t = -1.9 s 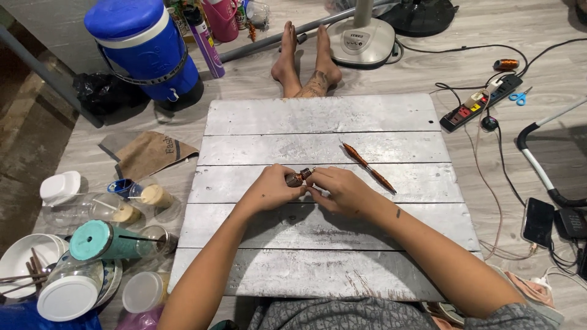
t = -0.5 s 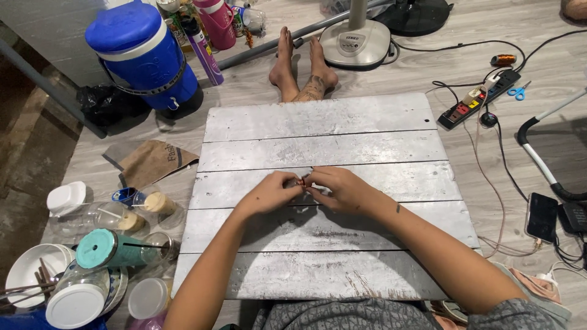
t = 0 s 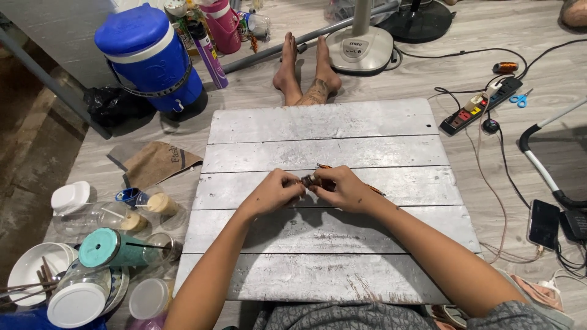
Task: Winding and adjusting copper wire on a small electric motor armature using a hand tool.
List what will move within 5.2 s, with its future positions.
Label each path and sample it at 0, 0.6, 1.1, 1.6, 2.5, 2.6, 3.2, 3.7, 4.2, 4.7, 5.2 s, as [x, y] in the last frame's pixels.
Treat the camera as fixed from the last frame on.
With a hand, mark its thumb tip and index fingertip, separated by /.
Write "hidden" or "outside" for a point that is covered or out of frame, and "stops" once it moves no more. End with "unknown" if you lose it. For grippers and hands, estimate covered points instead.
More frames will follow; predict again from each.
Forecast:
small motor armature with copper windings: [306, 182] [300, 186] [298, 177] [308, 194] [293, 174] [293, 175] [309, 203] [297, 178] [307, 193] [300, 189] [297, 173]
pointed stick wound with copper wire: [352, 180] [352, 180] [352, 180] [347, 186] [338, 198] [336, 198] [335, 173] [328, 191] [321, 191] [313, 191] [305, 191]
left hand: [308, 190]/[295, 205] [309, 194]/[299, 201] [302, 185]/[300, 194] [306, 204]/[296, 214] [307, 186]/[296, 180] [307, 185]/[297, 180] [309, 216]/[305, 211] [308, 190]/[303, 186] [309, 199]/[306, 194] [308, 198]/[305, 194] [304, 177]/[301, 185]

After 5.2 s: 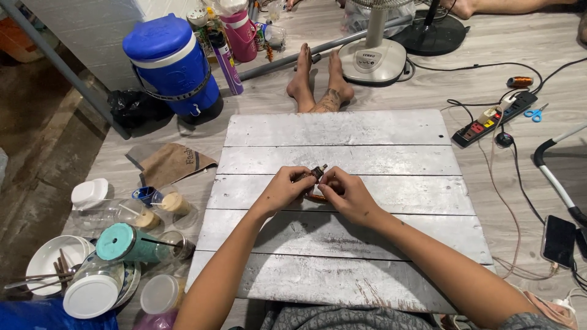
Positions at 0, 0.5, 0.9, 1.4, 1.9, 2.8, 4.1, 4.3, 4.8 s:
small motor armature with copper windings: [311, 176] [320, 213] [310, 186] [310, 175] [317, 196] [315, 192] [314, 183] stops
left hand: [317, 180]/[314, 188] [318, 218]/[316, 223] [313, 194]/[309, 195] [314, 180]/[311, 189] [315, 205]/[313, 210] [313, 191]/[317, 201] [316, 186]/[319, 192] [316, 186]/[320, 193] [313, 182]/[319, 184]
right hand: [322, 188]/[322, 186] [327, 192]/[325, 191] [321, 196]/[319, 194] [323, 189]/[322, 187] [325, 188]/[321, 187] [323, 199]/[327, 197] [387, 133]/[363, 133] [399, 127]/[390, 122] [362, 144]/[366, 124]

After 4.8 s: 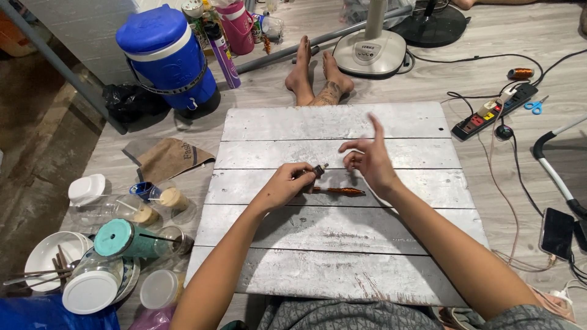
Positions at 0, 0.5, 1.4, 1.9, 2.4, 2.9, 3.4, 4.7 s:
small motor armature with copper windings: [311, 173] [307, 165] [322, 195] [308, 171] [320, 198] [304, 168] [314, 202] [305, 174]
pointed stick wound with copper wire: [334, 191] [334, 191] [328, 180] [325, 175] [327, 168] [338, 168] [335, 173] [340, 195]
left hand: [312, 176]/[318, 178] [307, 163]/[305, 155] [324, 205]/[320, 183] [312, 178]/[311, 174] [324, 206]/[309, 210] [313, 178]/[309, 170] [319, 211]/[306, 218] [311, 185]/[303, 191]
right hand: [361, 137]/[366, 117] [327, 169]/[323, 153] [330, 176]/[330, 176] [327, 183]/[330, 185] [325, 180]/[327, 174] [324, 184]/[325, 182] [320, 197]/[323, 196] [321, 190]/[321, 190]

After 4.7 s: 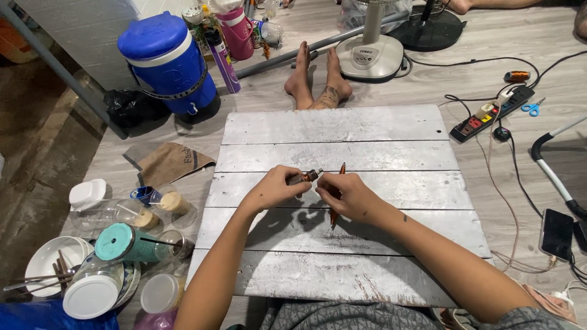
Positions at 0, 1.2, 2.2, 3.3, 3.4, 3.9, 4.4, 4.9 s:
small motor armature with copper windings: [304, 177] [308, 192] [305, 184] [317, 211] [317, 211] [321, 208] [317, 208] [312, 206]
pointed stick wound with copper wire: [338, 196] [344, 204] [362, 210] hidden hidden [369, 196] hidden hidden
left hand: [309, 187]/[303, 194] [315, 199]/[303, 204] [310, 191]/[308, 192] [318, 221]/[312, 227] [319, 221]/[312, 227] [320, 218]/[313, 221] [325, 220]/[303, 221] [321, 215]/[298, 218]
right hand: [320, 192]/[320, 193] [321, 203]/[321, 200] [329, 200]/[326, 201] [329, 204]/[327, 203] [329, 204]/[327, 203] [329, 201]/[325, 199] [321, 202]/[320, 198] [319, 198]/[319, 201]

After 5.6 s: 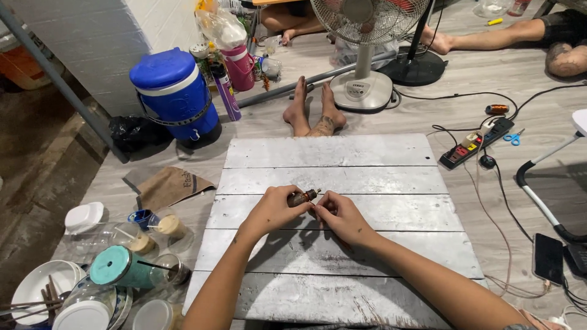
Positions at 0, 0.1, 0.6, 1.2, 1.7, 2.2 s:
small motor armature with copper windings: [301, 198] [299, 196] [302, 203] [292, 194] [295, 145] [306, 152]
pointed stick wound with copper wire: [338, 231] [330, 232] [325, 229] [342, 227] stops
left hand: [309, 206]/[302, 200] [308, 205]/[302, 197] [312, 210]/[306, 201] [301, 203]/[304, 193] [306, 152]/[304, 138] [312, 164]/[311, 151]
right hand: [317, 209]/[315, 212] [317, 209]/[315, 212] [313, 212]/[312, 217] [322, 208]/[319, 215] [332, 183]/[323, 186] [322, 188]/[311, 175]

